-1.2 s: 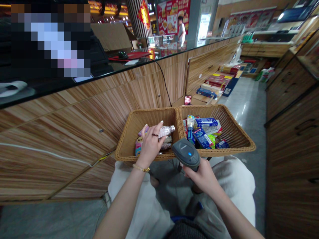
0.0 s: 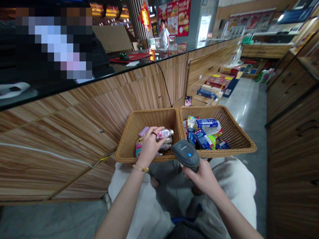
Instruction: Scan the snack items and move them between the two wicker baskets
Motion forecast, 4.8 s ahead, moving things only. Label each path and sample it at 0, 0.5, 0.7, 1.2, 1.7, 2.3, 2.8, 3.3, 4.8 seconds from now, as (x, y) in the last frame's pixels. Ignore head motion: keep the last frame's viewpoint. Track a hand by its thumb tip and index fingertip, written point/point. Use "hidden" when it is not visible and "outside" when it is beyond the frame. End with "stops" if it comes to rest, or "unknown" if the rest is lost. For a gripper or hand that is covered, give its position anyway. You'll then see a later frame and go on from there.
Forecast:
gray handheld barcode scanner: (186, 155) (185, 155) (185, 154) (185, 155) (185, 155) (184, 154) (183, 155) (184, 156) (202, 153)
small pink candy bottle with silver cap: (165, 133) (165, 133) (166, 133) (164, 135) (164, 132) (165, 133) (165, 133) (165, 133) (200, 122)
left hand: (164, 137)/(164, 128) (165, 137)/(162, 127) (165, 137)/(162, 128) (164, 135)/(165, 133) (162, 136)/(164, 128) (164, 138)/(165, 127) (163, 137)/(164, 128) (164, 138)/(163, 128) (173, 124)/(174, 112)
right hand: (185, 167)/(187, 171) (184, 166)/(186, 171) (184, 166)/(186, 171) (184, 166)/(185, 171) (184, 166)/(186, 171) (184, 166)/(186, 169) (182, 166)/(185, 170) (182, 167)/(185, 171) (196, 162)/(198, 170)

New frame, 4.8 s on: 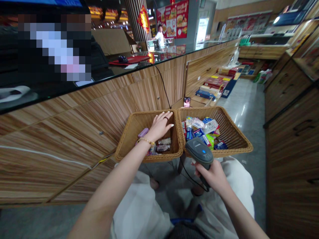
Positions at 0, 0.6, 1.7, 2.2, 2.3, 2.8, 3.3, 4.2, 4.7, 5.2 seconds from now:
gray handheld barcode scanner: (199, 153) (198, 152) (196, 152) (193, 153) (193, 153) (191, 154) (190, 154) (188, 153) (186, 154) (183, 154)
small candy bottle with blue and yellow label: (165, 141) (165, 141) (165, 130) (161, 132) (162, 132) (164, 133) (160, 130) (158, 130) (160, 132) (161, 132)
left hand: (172, 125)/(173, 113) (160, 144)/(163, 134) (165, 133)/(165, 132) (159, 130)/(162, 131) (160, 131)/(163, 132) (167, 138)/(164, 130) (159, 132)/(157, 128) (158, 131)/(157, 130) (157, 131)/(159, 128) (157, 132)/(159, 127)
right hand: (194, 162)/(196, 171) (193, 160)/(195, 168) (191, 162)/(194, 169) (190, 163)/(191, 169) (190, 164)/(190, 169) (187, 164)/(189, 170) (186, 165)/(187, 169) (184, 164)/(185, 168) (183, 164)/(184, 169) (181, 165)/(183, 169)

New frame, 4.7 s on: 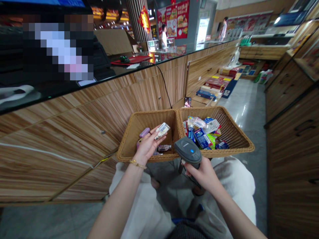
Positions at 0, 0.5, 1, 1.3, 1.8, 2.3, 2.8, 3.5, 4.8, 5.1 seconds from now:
gray handheld barcode scanner: (188, 153) (185, 153) (185, 153) (186, 153) (196, 153) (195, 153) (196, 154) (193, 154) stops
small candy bottle with blue and yellow label: (162, 131) (163, 131) (163, 131) (164, 132) (191, 126) (191, 124) stops
left hand: (159, 130)/(161, 128) (159, 132)/(161, 126) (160, 132)/(160, 126) (161, 132)/(161, 127) (193, 130)/(195, 123) (201, 131)/(206, 125) (189, 123)/(193, 119) (154, 133)/(155, 126) (147, 149)/(146, 146) (140, 142)/(145, 141)
right hand: (185, 163)/(186, 168) (183, 164)/(185, 168) (184, 165)/(185, 168) (185, 165)/(187, 169) (193, 165)/(195, 169) (192, 165)/(195, 172) (192, 165)/(194, 172) (190, 164)/(192, 170) stops

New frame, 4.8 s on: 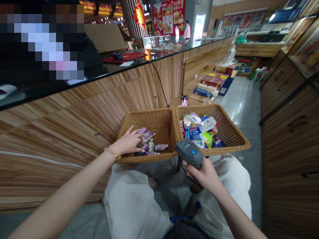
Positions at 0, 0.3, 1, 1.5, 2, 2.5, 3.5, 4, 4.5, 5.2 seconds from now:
gray handheld barcode scanner: (189, 154) (189, 154) (190, 154) (188, 154) (185, 153) (181, 155) (177, 158) (187, 157) (188, 156) (189, 153)
flat oval pink snack pack with white back: (139, 146) (135, 142) (146, 141) (145, 140) (160, 127) (161, 127) (161, 128) (205, 135) (235, 142) (235, 142)
left hand: (143, 150)/(142, 146) (136, 143)/(141, 142) (143, 135)/(145, 135) (141, 146)/(146, 132) (157, 137)/(155, 121) (158, 137)/(155, 120) (159, 138)/(155, 121) (192, 138)/(190, 112) (154, 129)/(151, 113) (163, 147)/(168, 145)
right hand: (187, 164)/(189, 170) (186, 165)/(188, 169) (187, 164)/(190, 171) (186, 165)/(189, 172) (183, 165)/(185, 170) (179, 167)/(181, 170) (177, 170)/(179, 173) (185, 171)/(186, 175) (185, 168)/(187, 174) (186, 165)/(188, 170)

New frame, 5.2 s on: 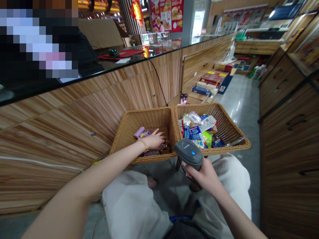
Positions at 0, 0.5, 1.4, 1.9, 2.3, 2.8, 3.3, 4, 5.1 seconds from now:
gray handheld barcode scanner: (189, 154) (189, 154) (187, 155) (186, 155) (185, 154) (184, 155) (182, 155) (182, 154) (188, 155)
clear pack of pastel candies: (162, 146) (162, 145) (155, 145) (160, 136) (160, 130) (157, 129) (158, 129) (158, 129) (193, 136)
left hand: (162, 147)/(167, 144) (162, 145)/(165, 143) (154, 147)/(153, 145) (159, 135)/(159, 134) (155, 129)/(158, 126) (153, 128)/(155, 126) (154, 128)/(156, 126) (153, 129)/(156, 126) (187, 125)/(188, 120)
right hand: (186, 166)/(188, 172) (186, 166)/(186, 170) (184, 168)/(185, 172) (184, 168)/(186, 174) (183, 168)/(184, 173) (181, 167)/(184, 173) (179, 167)/(181, 169) (179, 165)/(181, 168) (184, 167)/(186, 171)

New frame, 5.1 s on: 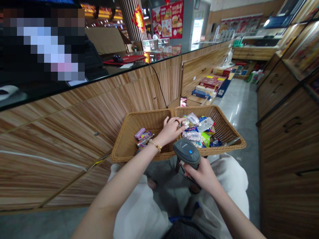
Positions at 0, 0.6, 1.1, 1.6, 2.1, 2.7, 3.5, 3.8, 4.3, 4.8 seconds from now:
gray handheld barcode scanner: (187, 153) (185, 153) (184, 153) (183, 153) (183, 155) (183, 155) (180, 156) stops
small clear candy bottle with white label: (150, 146) (150, 146) (150, 146) (149, 146) (147, 147) (148, 142) (162, 130) stops
left hand: (185, 126)/(187, 120) (148, 126)/(149, 121) (151, 142)/(153, 138) unknown

